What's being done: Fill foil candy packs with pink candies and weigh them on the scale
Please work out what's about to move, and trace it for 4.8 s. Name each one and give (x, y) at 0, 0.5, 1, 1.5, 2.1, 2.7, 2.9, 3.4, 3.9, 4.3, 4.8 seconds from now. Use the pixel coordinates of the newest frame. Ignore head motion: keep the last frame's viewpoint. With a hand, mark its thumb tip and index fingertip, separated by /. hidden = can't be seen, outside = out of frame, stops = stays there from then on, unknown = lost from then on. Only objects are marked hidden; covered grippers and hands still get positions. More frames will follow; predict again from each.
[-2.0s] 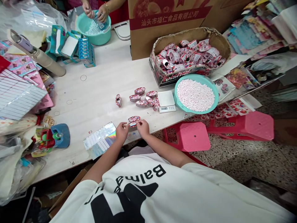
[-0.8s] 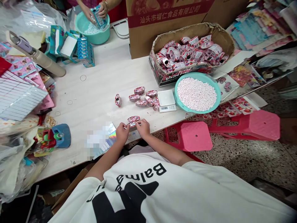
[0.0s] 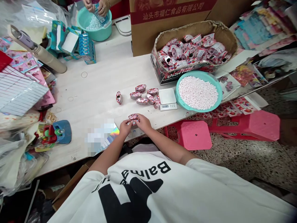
pink foil candy pack: (133, 123) (133, 123) (133, 123) (133, 123) (133, 123) (129, 123) (121, 120) (95, 118) stops
pink foil candy pack: (133, 116) (133, 116) (133, 116) (133, 116) (133, 116) (133, 116) (133, 116) (133, 116) (133, 116) (133, 116) (97, 110)
holographic sticker sheet: (102, 138) (104, 134) (100, 138) (101, 138) (95, 138) (101, 137) stops
foil sticker strip: hidden hidden hidden hidden (90, 149) (109, 130) (119, 131) (93, 140) (91, 134) (101, 138) (101, 144)
left hand: (133, 121)/(132, 120) (101, 133)/(97, 130) (102, 131)/(101, 127) (100, 134)/(100, 133) (91, 150)/(88, 149) (111, 134)/(109, 138) (118, 136)/(117, 140) (93, 146)/(93, 150) (89, 140)/(87, 143) (102, 140)/(102, 144) (102, 144)/(102, 149)
right hand: (135, 120)/(135, 114) (142, 126)/(140, 127) (109, 132)/(106, 130) (110, 132)/(104, 128) (109, 128)/(104, 122) (132, 123)/(127, 118) (125, 120)/(119, 115) (99, 118)/(91, 114) (111, 110)/(103, 101) (113, 106)/(105, 102) (97, 112)/(97, 110)

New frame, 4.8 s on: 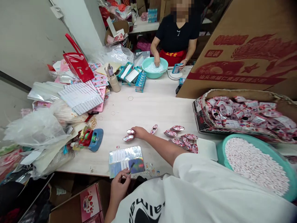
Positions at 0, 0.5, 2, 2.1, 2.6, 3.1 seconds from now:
pink foil candy pack: (131, 132) (160, 158) stops
foil sticker strip: (128, 173) (151, 160) (162, 157) stops
left hand: (130, 175)/(127, 179) (151, 162)/(146, 164) (160, 158)/(157, 160) stops
right hand: (132, 135)/(132, 132) (169, 163)/(160, 153) (165, 156)/(165, 159) (165, 156)/(166, 159) (167, 158)/(169, 160) (166, 157)/(165, 157)

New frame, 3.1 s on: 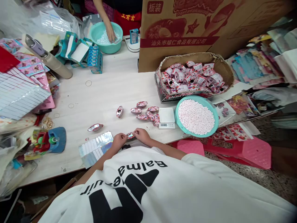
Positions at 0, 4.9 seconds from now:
pink foil candy pack: (130, 136) (90, 130)
left hand: (128, 136)/(126, 138) (109, 140)/(110, 135)
right hand: (133, 133)/(133, 133) (126, 142)/(121, 133)

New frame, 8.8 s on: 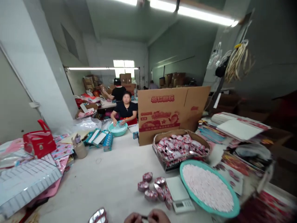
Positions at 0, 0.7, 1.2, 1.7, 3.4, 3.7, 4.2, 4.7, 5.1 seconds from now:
foil sticker strip: hidden outside (138, 203) (137, 204) hidden hidden outside outside outside

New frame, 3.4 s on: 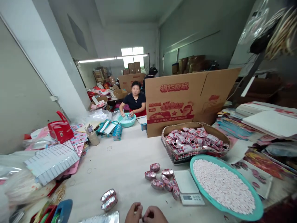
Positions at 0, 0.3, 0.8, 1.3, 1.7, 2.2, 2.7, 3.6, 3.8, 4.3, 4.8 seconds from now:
foil sticker strip: hidden hidden (148, 215) (148, 216) (149, 221) (151, 217) (150, 217) (153, 212) (148, 206) (160, 191) (159, 183)
right hand: (143, 222)/(147, 221) outside (150, 216)/(153, 215) (148, 219)/(152, 219) (153, 221)/(154, 221) (155, 215)/(155, 217) (153, 208)/(155, 209) (158, 208)/(156, 205) (159, 207)/(157, 204) (163, 191)/(162, 195) (162, 182)/(162, 187)

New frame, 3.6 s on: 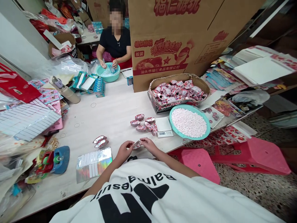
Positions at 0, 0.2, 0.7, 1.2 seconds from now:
foil sticker strip: (136, 144) (132, 141) (143, 132) (143, 127)
left hand: (133, 145)/(133, 143) (131, 142)/(131, 140) (140, 133)/(141, 132) (139, 125)/(138, 125)
right hand: (140, 141)/(139, 140) (141, 141)/(140, 139) (145, 132)/(144, 134) (145, 125)/(145, 128)

